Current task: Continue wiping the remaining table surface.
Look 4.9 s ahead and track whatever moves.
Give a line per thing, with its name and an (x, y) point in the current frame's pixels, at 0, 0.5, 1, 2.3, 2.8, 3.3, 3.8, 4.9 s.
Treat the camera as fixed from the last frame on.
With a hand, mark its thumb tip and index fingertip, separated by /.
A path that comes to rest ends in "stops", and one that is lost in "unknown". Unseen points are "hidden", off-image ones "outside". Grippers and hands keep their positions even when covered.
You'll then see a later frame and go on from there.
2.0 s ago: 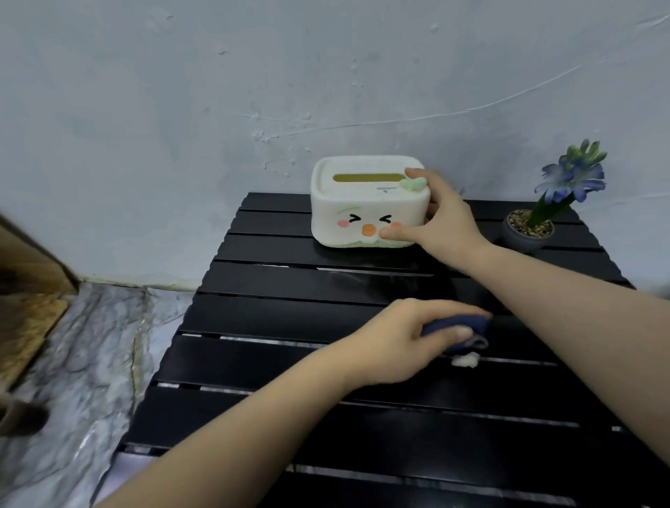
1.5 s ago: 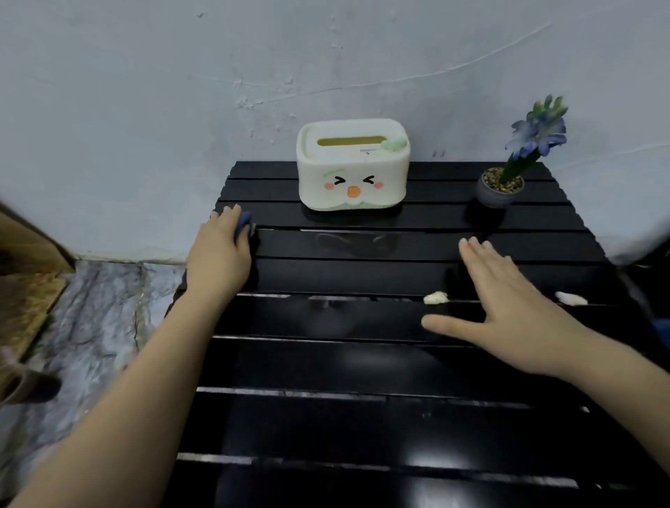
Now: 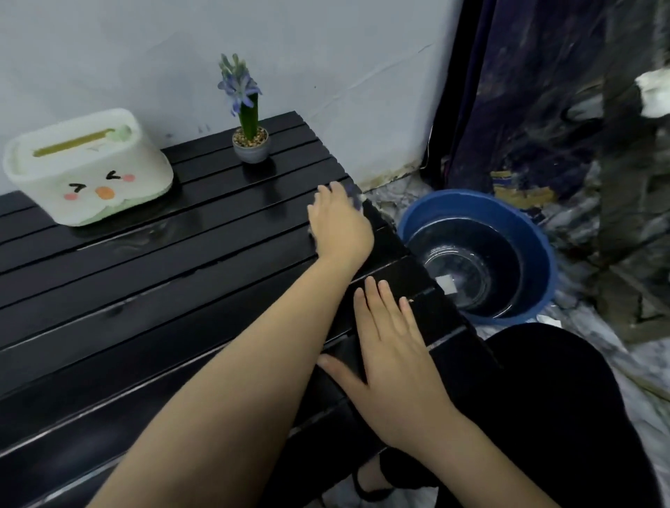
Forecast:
blue cleaning cloth: (353, 203) (257, 203) (350, 214) (275, 360) (344, 436) (358, 265) (418, 366) outside
left hand: (347, 207)/(336, 193) (255, 198)/(256, 185) (349, 226)/(340, 198) (289, 398)/(285, 348) (350, 497)/(359, 440) (373, 288)/(367, 262) (437, 407)/(455, 374) outside
right hand: (323, 347)/(360, 279) (337, 347)/(362, 281) (338, 359)/(366, 291) (410, 351)/(399, 314) (403, 355)/(397, 318) (451, 390)/(472, 331) (467, 391)/(481, 336) (155, 455)/(154, 403)

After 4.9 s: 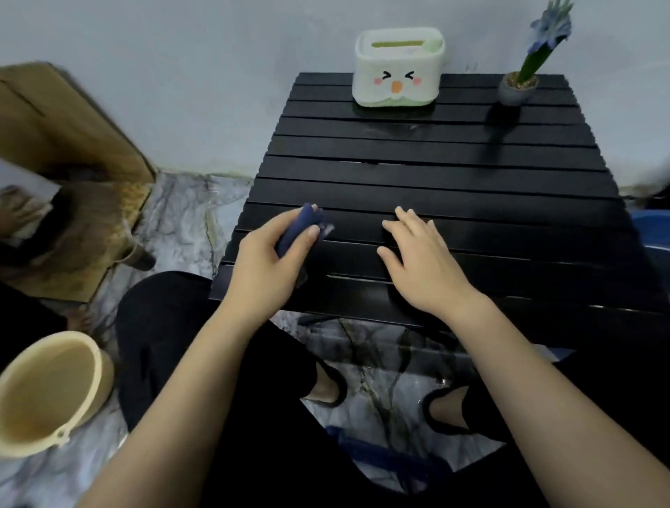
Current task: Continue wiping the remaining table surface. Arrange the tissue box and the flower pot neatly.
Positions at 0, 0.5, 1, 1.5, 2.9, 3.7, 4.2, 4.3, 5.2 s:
white tissue box with cartoon face: (398, 68) (398, 68) (398, 68) (398, 68) (398, 65) (405, 110) (397, 140) stops
blue cleaning cloth: (301, 233) (309, 257) (350, 217) (305, 244) stops
left hand: (313, 229)/(316, 210) (312, 229)/(300, 243) (321, 179)/(339, 168) (300, 217)/(294, 190) (376, 85)/(359, 29) (367, 142)/(352, 80) (359, 172)/(346, 109) (359, 172)/(342, 105) (507, 196)/(513, 171)
right hand: (382, 247)/(385, 223) (381, 245)/(384, 221) (383, 247)/(384, 222) (384, 246)/(384, 220) (409, 87)/(438, 33) (424, 142)/(457, 82) (416, 178)/(451, 112) (420, 179)/(461, 106) (493, 113)/(503, 80)

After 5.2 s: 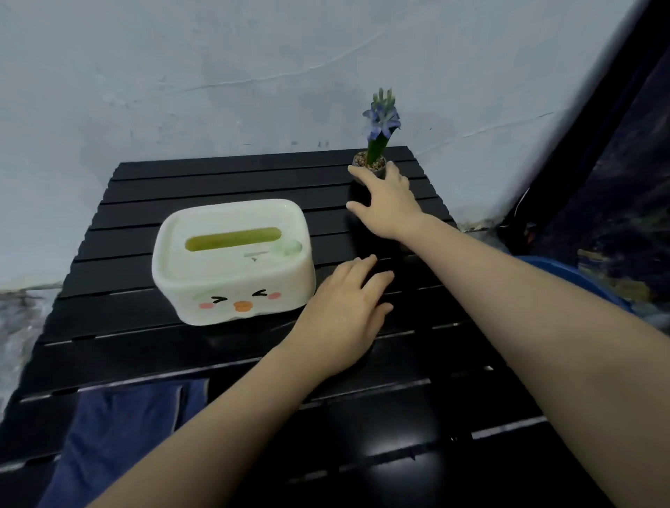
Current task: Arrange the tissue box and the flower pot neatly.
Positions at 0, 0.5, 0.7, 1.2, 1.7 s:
small gray pot with blue flower: (368, 169) (361, 177) (360, 201) (350, 279) (349, 277)
left hand: (385, 305)/(385, 271) (382, 302)/(378, 280) (375, 315)/(373, 291) (326, 375)/(326, 353) (322, 383)/(322, 362)
right hand: (351, 200)/(353, 165) (354, 187)/(345, 163) (353, 216)/(341, 186) (342, 299)/(327, 265) (340, 300)/(327, 257)

